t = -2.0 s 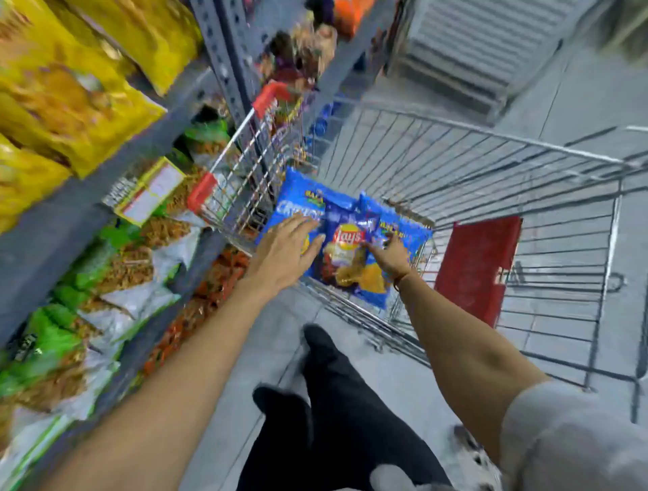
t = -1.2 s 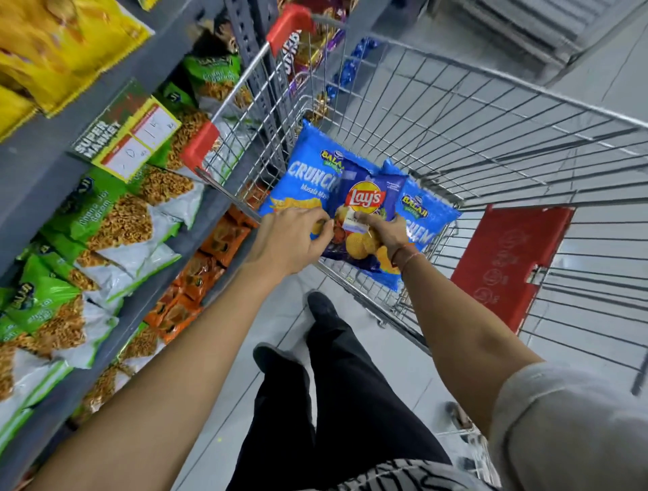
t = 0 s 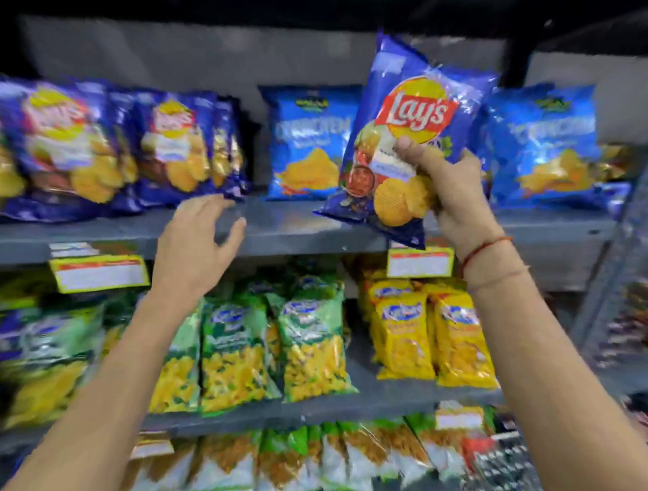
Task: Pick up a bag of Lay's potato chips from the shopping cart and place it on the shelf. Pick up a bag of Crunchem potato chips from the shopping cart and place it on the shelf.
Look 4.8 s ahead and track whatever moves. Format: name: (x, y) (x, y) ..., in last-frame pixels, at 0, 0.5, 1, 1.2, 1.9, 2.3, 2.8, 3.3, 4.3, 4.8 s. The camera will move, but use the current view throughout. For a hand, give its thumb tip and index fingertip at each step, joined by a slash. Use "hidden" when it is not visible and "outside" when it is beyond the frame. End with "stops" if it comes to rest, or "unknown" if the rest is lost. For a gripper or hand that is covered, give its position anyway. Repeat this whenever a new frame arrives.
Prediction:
dark blue Lay's chip bag: (405, 147) (221, 139) (195, 159) (196, 162) (191, 169) stops
blue Crunchem chip bag: outside outside outside outside outside outside outside outside outside (608, 170)
left hand: (241, 219)/(228, 206) (180, 232)/(173, 234) (180, 235)/(174, 235) (180, 237)/(172, 233) (370, 285)/(366, 282) (524, 444)/(516, 450) outside outside outside/(626, 369) (565, 201)/(542, 174)
right hand: (393, 149)/(404, 138) (196, 140)/(221, 129) (172, 155)/(204, 149) (186, 152)/(224, 147) (459, 302)/(469, 297) outside outside outside outside (631, 164)/outside

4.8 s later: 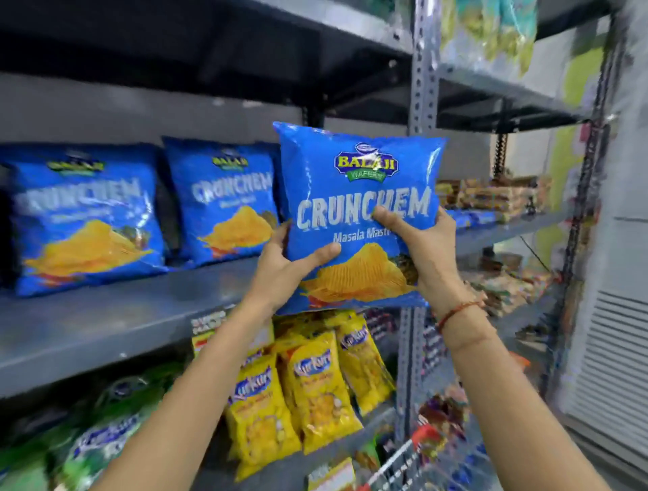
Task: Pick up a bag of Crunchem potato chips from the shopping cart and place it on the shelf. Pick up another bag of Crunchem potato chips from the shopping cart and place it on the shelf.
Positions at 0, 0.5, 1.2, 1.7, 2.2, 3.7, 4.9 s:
blue Crunchem chip bag: (359, 218) (236, 198) (238, 204) stops
blue Crunchem chip bag: outside outside outside outside outside (469, 388) (60, 220)
left hand: (337, 249)/(317, 225) (222, 213)/(200, 200) (258, 235)/(239, 207) (445, 466)/(436, 437) outside (462, 432)/(418, 378) (48, 259)/(4, 235)
right hand: (371, 212)/(385, 197) (248, 184)/(263, 176) (308, 226)/(327, 213) (494, 486)/(507, 481) outside (477, 403)/(487, 403) (75, 216)/(94, 219)

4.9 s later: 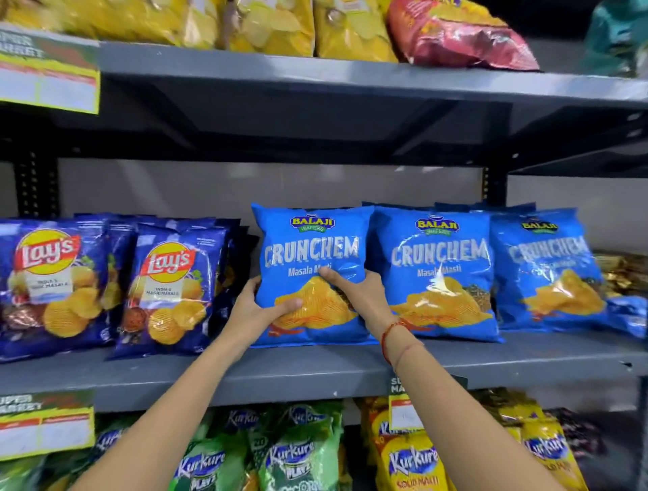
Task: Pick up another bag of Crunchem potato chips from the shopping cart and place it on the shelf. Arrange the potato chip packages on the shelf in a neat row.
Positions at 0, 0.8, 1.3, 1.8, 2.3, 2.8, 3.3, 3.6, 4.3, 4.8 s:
left hand: (299, 302)/(273, 279) (214, 323)/(201, 294) (153, 372)/(139, 376) (150, 376)/(140, 375) (149, 374)/(140, 372) (263, 282)/(248, 272) (294, 264)/(284, 260) (306, 277)/(279, 264) (415, 267)/(389, 239) (417, 254)/(392, 264)
right hand: (320, 272)/(330, 275) (239, 276)/(273, 245) (151, 331)/(192, 308) (151, 330)/(188, 300) (207, 300)/(235, 279) (327, 272)/(362, 257) (321, 275)/(343, 257) (319, 276)/(347, 259) (477, 244)/(502, 239) (456, 259)/(461, 258)

